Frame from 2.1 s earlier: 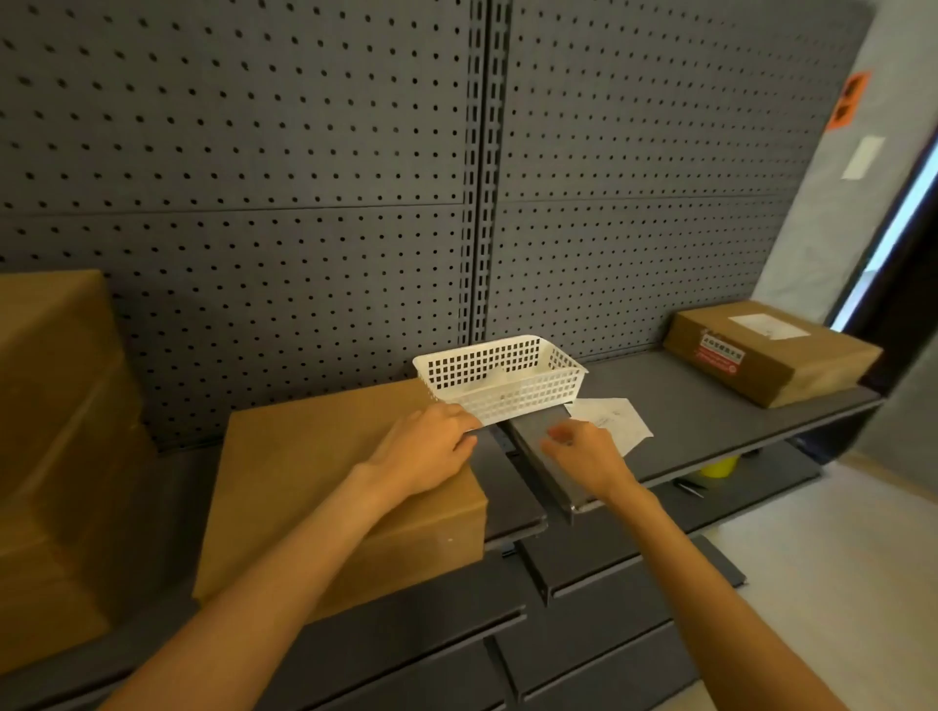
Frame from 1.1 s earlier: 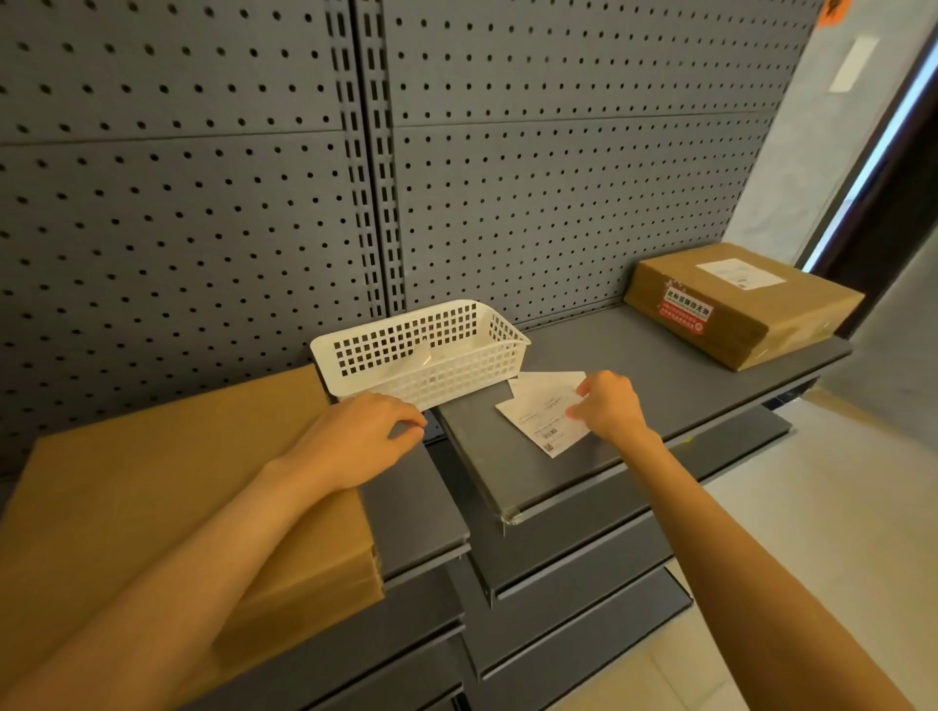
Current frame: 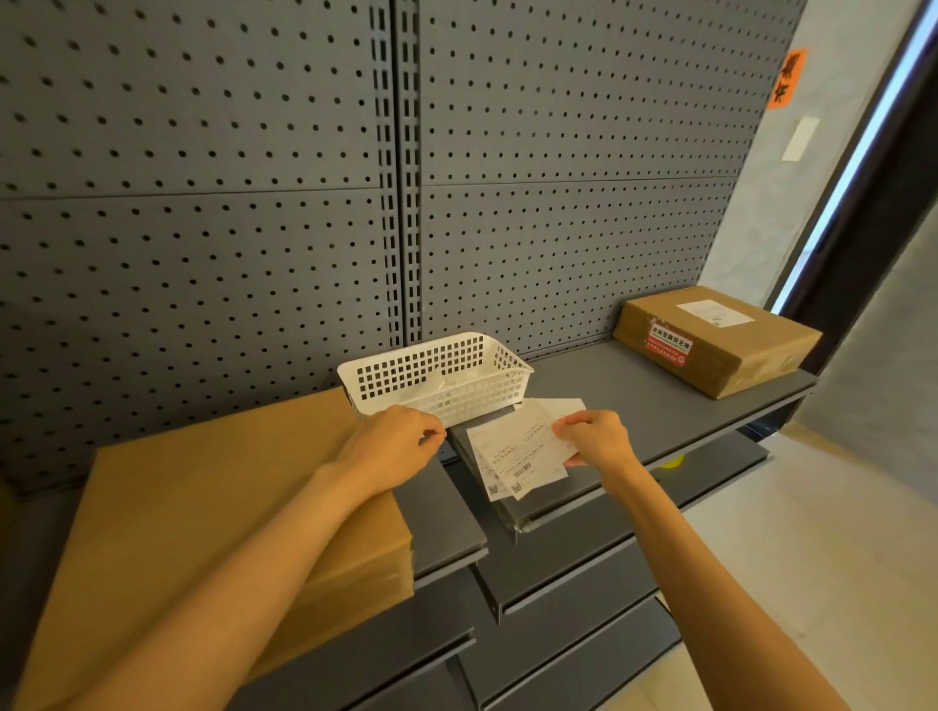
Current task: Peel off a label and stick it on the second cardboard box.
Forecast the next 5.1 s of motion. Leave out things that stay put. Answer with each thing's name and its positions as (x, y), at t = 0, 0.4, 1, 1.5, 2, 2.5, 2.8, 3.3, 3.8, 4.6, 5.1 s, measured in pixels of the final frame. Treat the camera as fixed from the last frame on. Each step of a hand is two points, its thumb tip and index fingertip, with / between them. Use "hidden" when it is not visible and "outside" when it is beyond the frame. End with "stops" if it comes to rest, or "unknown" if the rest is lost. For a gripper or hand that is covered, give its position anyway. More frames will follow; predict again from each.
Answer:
white shipping label: (525, 449) (533, 443) (555, 413) (505, 344) (457, 339) (440, 352) (393, 384) (375, 388) (456, 350) (504, 340) (539, 345)
white shipping label: (488, 466) (503, 477) (522, 459) (515, 449) stops
translucent label backing paper: hidden hidden hidden hidden hidden hidden hidden hidden (408, 358) (408, 368) (394, 375)
left hand: (435, 433)/(441, 442) (479, 443)/(484, 442) (495, 447)/(498, 432) (466, 401)/(468, 399) (413, 400)/(419, 401) (397, 390)/(404, 398) (398, 400)/(402, 403) (407, 397)/(411, 402) (371, 366)/(378, 372) (358, 363)/(350, 371) (370, 364)/(357, 368)
right hand: (557, 425)/(554, 431) (564, 424)/(558, 427) (585, 403)/(579, 408) (537, 352)/(536, 353) (493, 346)/(492, 344) (473, 359)/(478, 356) (441, 372)/(444, 357) (416, 395)/(410, 400) (493, 351)/(484, 358) (555, 327)/(544, 330) (547, 329)/(537, 333)

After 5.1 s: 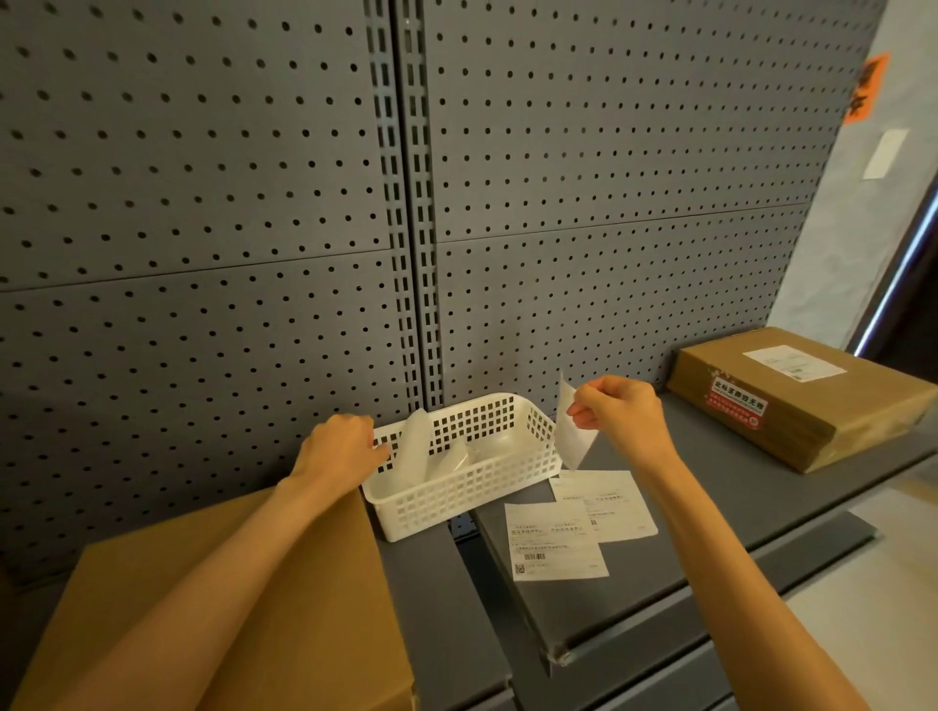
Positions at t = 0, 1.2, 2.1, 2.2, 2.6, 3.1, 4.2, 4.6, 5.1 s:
white shipping label: (573, 425) (163, 491) (119, 599) (125, 607) (148, 612) (151, 614) (168, 608) (141, 619) (154, 626)
translucent label backing paper: (410, 449) hidden (390, 462) stops
left hand: (383, 438)/(367, 445) (193, 475)/(217, 475) (147, 611)/(139, 588) (152, 619)/(137, 598) (166, 616)/(156, 587) (171, 605)/(155, 550) (172, 586)/(180, 528) (135, 584)/(147, 534) (138, 583)/(146, 533)
right hand: (584, 401)/(572, 407) (282, 456)/(331, 421) (240, 538)/(242, 528) (239, 550)/(246, 535) (242, 563)/(260, 541) (247, 564)/(265, 541) (258, 551)/(270, 527) (139, 581)/(152, 522) (207, 576)/(216, 522)

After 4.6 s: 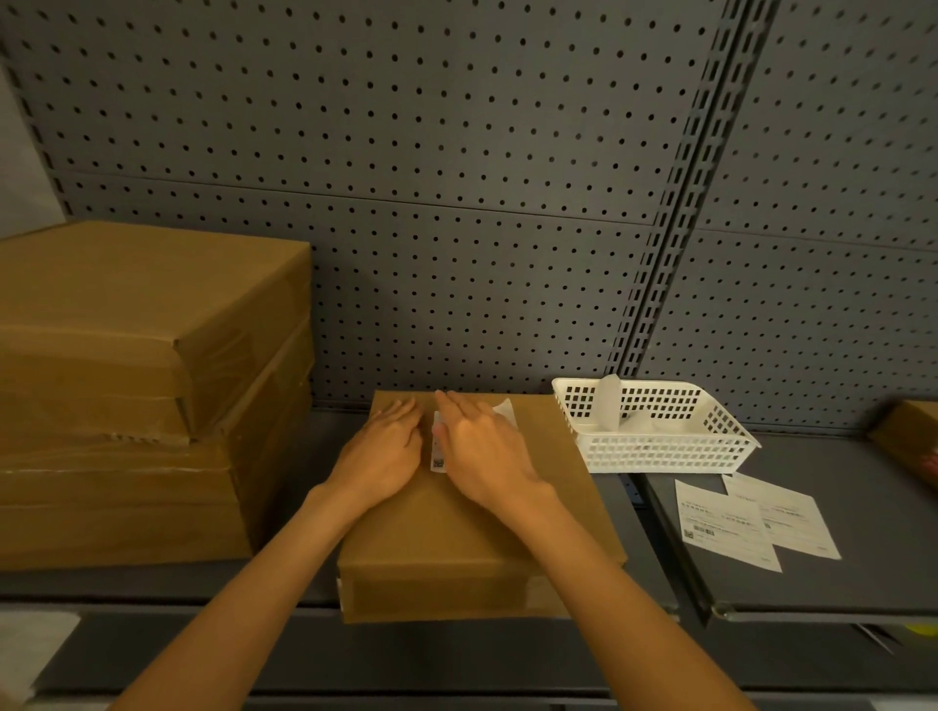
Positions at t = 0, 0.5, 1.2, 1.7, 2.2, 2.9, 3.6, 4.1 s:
brown cardboard box: (472, 509) (472, 509) (472, 509) (472, 509) (472, 509) (472, 509) (475, 508) (493, 457)
left hand: (419, 424)/(421, 395) (420, 424)/(419, 395) (477, 427)/(474, 395) (463, 445)/(474, 407) (470, 455)/(463, 405) (439, 439)/(452, 408) (411, 493)/(398, 487) (411, 472)/(398, 422)
right hand: (437, 420)/(439, 385) (468, 436)/(467, 404) (506, 435)/(505, 405) (492, 435)/(486, 399) (485, 461)/(492, 407) (509, 443)/(504, 407) (568, 483)/(561, 500) (612, 489)/(604, 471)

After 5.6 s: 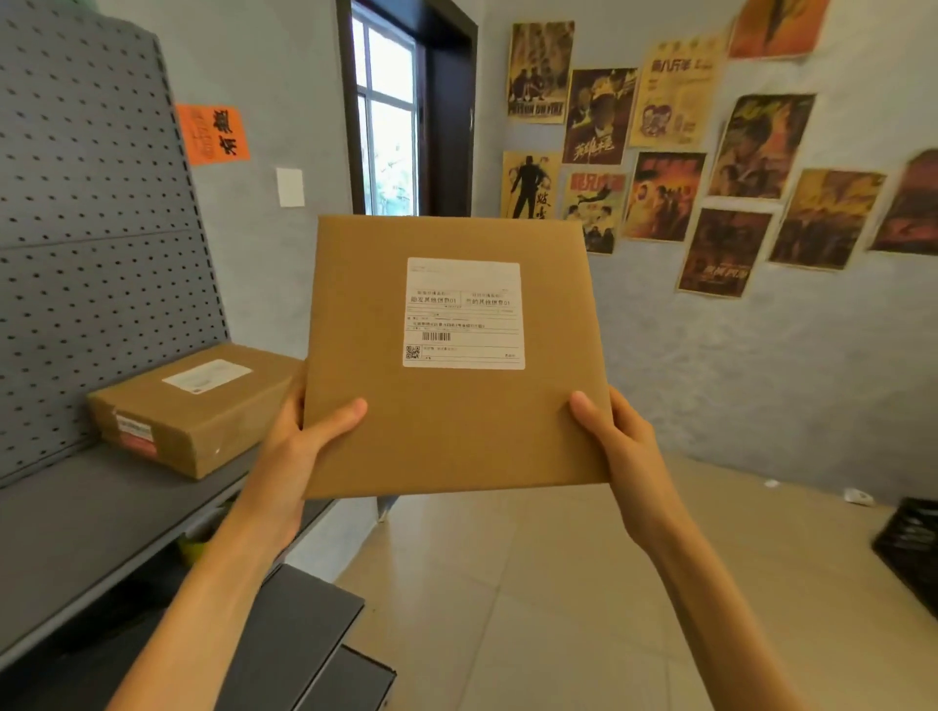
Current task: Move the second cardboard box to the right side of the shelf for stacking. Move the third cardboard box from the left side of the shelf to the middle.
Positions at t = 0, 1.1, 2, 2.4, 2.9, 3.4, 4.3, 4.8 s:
brown cardboard box: (456, 356) (237, 314) (203, 370) (181, 357) stops
left hand: (379, 403)/(353, 362) (193, 309)/(175, 310) (160, 345)/(153, 368) (66, 355)/outside outside unknown
right hand: (568, 395)/(557, 378) (312, 284)/(305, 292) (268, 313)/(266, 323) (205, 292)/(194, 267) outside unknown

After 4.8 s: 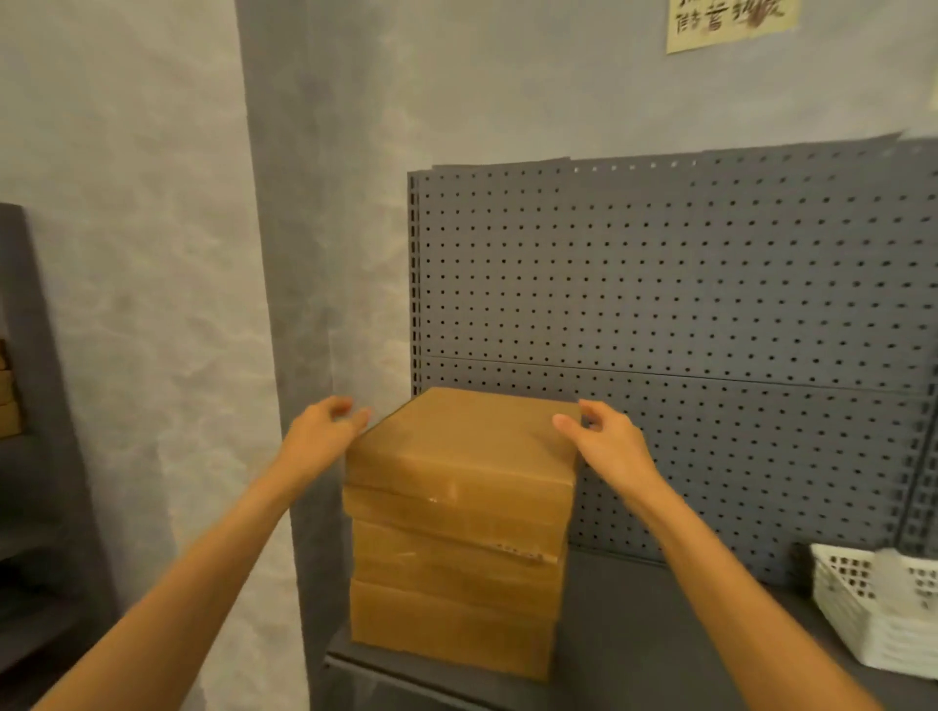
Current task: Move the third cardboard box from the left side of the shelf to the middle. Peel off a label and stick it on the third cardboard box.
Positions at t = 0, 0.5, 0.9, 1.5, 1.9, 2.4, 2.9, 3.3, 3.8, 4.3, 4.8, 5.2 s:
brown cardboard box: (463, 457) (473, 460) (578, 397) (755, 537) (741, 629) (740, 649) (734, 636) stops
left hand: (372, 406)/(354, 403) (402, 423)/(395, 437) (486, 403)/(463, 383) (681, 526)/(628, 494) (680, 604)/(630, 587) (676, 620)/(624, 604) (827, 628)/(821, 596) (887, 634)/(881, 642) (888, 635)/(895, 636) (918, 629)/outside (910, 614)/(921, 623) (908, 620)/(925, 630)
right hand: (554, 413)/(579, 394) (540, 438)/(547, 454) (674, 416)/(685, 390) (887, 556)/(869, 544) (847, 622)/(833, 618) (834, 642)/(822, 644) (932, 663)/(934, 682) outside outside outside outside outside

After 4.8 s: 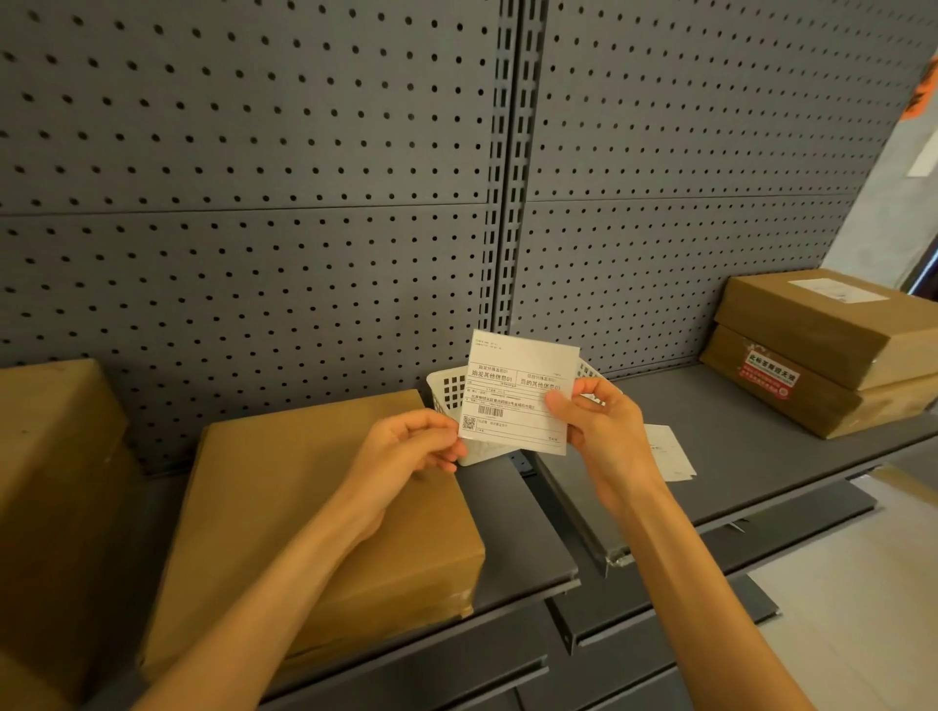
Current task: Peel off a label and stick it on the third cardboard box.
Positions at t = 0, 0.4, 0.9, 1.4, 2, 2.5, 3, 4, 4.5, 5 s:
white shipping label: (519, 391) (517, 391) (499, 422) (471, 467) (481, 447) (550, 395) (623, 396) (560, 395) (513, 370) (425, 373)
translucent label backing paper: hidden hidden hidden hidden (469, 447) (475, 390) (475, 375) hidden hidden hidden
left hand: (457, 431)/(465, 436) (457, 437)/(466, 443) (456, 433)/(464, 443) (467, 441)/(476, 449) (462, 445)/(469, 452) (421, 381)/(430, 391) (432, 367)/(437, 380) (540, 370)/(553, 389) (492, 381)/(498, 381) (386, 392)/(397, 391)
right hand: (545, 396)/(565, 398) (543, 395)/(560, 395) (520, 419)/(535, 412) (471, 438)/(462, 434) (496, 443)/(490, 453) (596, 403)/(586, 409) (671, 394)/(659, 400) (562, 388)/(554, 385) (523, 390)/(513, 380) (459, 395)/(463, 415)

